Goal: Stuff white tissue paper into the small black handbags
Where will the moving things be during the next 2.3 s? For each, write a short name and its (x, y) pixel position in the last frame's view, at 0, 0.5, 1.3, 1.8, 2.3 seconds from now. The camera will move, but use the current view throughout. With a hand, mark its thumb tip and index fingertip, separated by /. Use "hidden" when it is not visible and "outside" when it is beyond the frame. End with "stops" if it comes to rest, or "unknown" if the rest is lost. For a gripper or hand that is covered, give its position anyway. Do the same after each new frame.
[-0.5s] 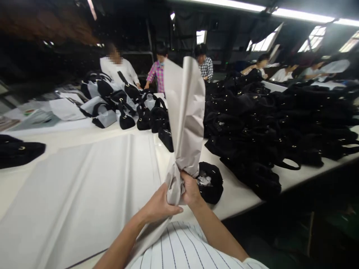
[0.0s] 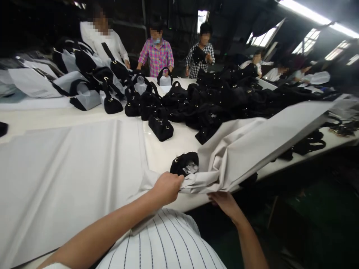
white tissue paper sheet: (219, 176) (254, 234) (189, 180) (193, 186) (202, 187)
left hand: (173, 189)/(179, 187) (215, 215)/(215, 213) unknown

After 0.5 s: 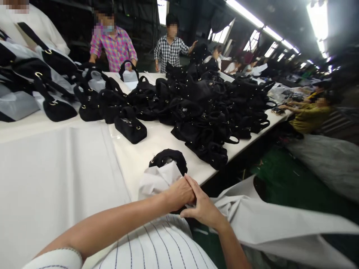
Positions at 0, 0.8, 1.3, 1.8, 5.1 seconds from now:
white tissue paper sheet: (224, 209) (164, 178) (171, 182) (181, 180) hidden
small black handbag: (168, 163) (168, 163) hidden hidden (140, 187)
right hand: (179, 215)/(187, 174) (173, 179)/(167, 167) (151, 183)/(148, 164) (148, 176)/(142, 177) unknown

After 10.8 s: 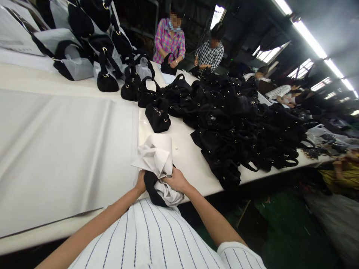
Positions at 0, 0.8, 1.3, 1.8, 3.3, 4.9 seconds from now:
white tissue paper sheet: (159, 164) (156, 175) (163, 177) (162, 175) (158, 193) (150, 169)
small black handbag: (158, 188) (155, 182) (157, 178) (154, 181) (150, 176) (150, 176)
right hand: (163, 177)/(162, 168) (158, 184)/(158, 186) (155, 184)/(151, 185) (155, 191)/(152, 186) (146, 182)/(146, 178) (155, 171)/(151, 164)

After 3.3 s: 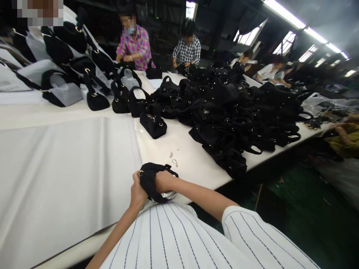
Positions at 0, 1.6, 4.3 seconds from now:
white tissue paper sheet: (168, 196) (154, 175) (156, 177)
right hand: (154, 188)/(153, 184) (160, 176)/(155, 170) (154, 172)/(156, 170)

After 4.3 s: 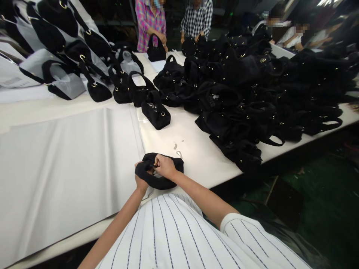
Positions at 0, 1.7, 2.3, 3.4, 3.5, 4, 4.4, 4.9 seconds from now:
small black handbag: (159, 171) (160, 174) (164, 171) (152, 169) (152, 170) (158, 176) (152, 184) (145, 187)
left hand: (154, 166)/(147, 162) (154, 179)/(151, 180) (156, 175)/(156, 171) (155, 175)/(157, 172) (151, 173)/(154, 173) (148, 165)/(148, 166) (137, 184)/(140, 188) (122, 190)/(128, 190)
right hand: (155, 167)/(157, 164) (157, 171)/(159, 153) (163, 166)/(169, 151) (148, 160)/(150, 168) (151, 160)/(152, 166) (147, 177)/(142, 167) (156, 178)/(156, 180) (161, 191)/(156, 183)

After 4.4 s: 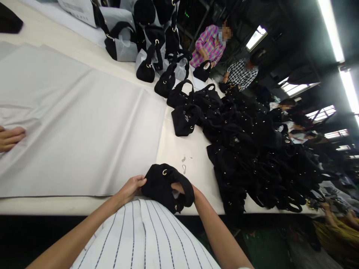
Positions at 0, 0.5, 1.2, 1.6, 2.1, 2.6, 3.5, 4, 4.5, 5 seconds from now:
small black handbag: (164, 187) (162, 188) (170, 197) (171, 195) (173, 199) (172, 195) (181, 199) (180, 206) (177, 197) (175, 191)
left hand: (149, 179)/(147, 183) (145, 181)/(146, 182) (148, 200)/(148, 193) (152, 198)/(152, 195) (155, 207)/(157, 193) (157, 201)/(158, 189) (174, 169)/(179, 171) (170, 184)/(176, 177) unknown
right hand: (172, 184)/(172, 185) (174, 200)/(169, 188) (187, 206)/(192, 207) unknown

